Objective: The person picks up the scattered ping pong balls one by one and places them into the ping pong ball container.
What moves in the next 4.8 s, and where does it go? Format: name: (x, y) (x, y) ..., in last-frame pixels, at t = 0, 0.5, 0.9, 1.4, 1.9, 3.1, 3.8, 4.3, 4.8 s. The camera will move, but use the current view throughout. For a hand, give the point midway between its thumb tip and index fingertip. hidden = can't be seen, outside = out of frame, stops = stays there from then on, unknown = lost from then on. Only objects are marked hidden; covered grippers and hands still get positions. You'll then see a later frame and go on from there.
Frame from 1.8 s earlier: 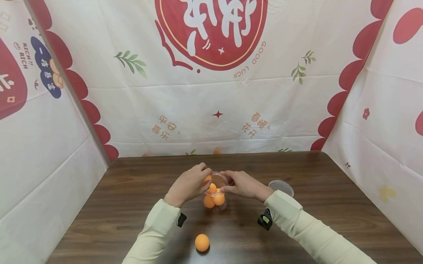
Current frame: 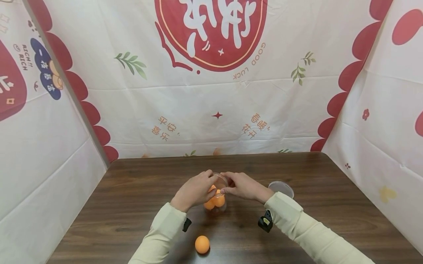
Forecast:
orange ping pong ball: (202, 244) (202, 244) (202, 244) (202, 244) (202, 244) (204, 245) (204, 244) (200, 233) (197, 220)
left hand: (224, 186) (215, 187) (210, 192) (211, 210) (215, 232) (219, 248) (215, 248) (213, 237) (210, 223)

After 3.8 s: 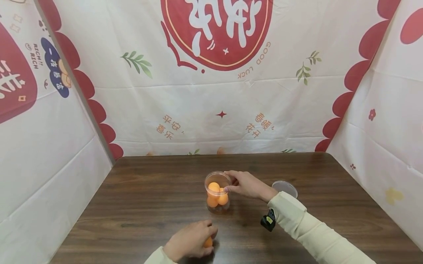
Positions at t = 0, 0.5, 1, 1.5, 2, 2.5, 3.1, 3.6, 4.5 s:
orange ping pong ball: (207, 241) (204, 231) (201, 218) (199, 210) (198, 203) (193, 192) (198, 181) (207, 179) (215, 179)
left hand: (218, 245) (216, 234) (213, 221) (212, 212) (209, 206) (204, 193) (210, 183) (218, 179) (225, 180)

